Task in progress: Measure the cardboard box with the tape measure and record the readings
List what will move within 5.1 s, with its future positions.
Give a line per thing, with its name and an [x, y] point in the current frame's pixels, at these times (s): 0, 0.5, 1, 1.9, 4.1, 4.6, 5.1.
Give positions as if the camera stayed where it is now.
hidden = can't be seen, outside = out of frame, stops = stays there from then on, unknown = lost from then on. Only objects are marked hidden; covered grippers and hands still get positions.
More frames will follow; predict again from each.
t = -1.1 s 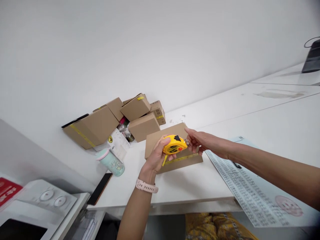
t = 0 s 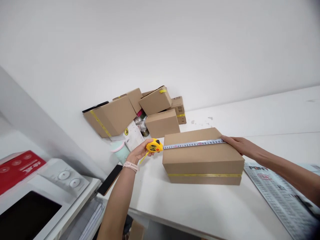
yellow tape measure: [156, 146] [155, 146] [155, 146] [217, 185] hidden [236, 208] [246, 214]
long cardboard box with yellow tape stripe: [202, 157] [202, 157] [202, 157] [202, 157] [211, 150] stops

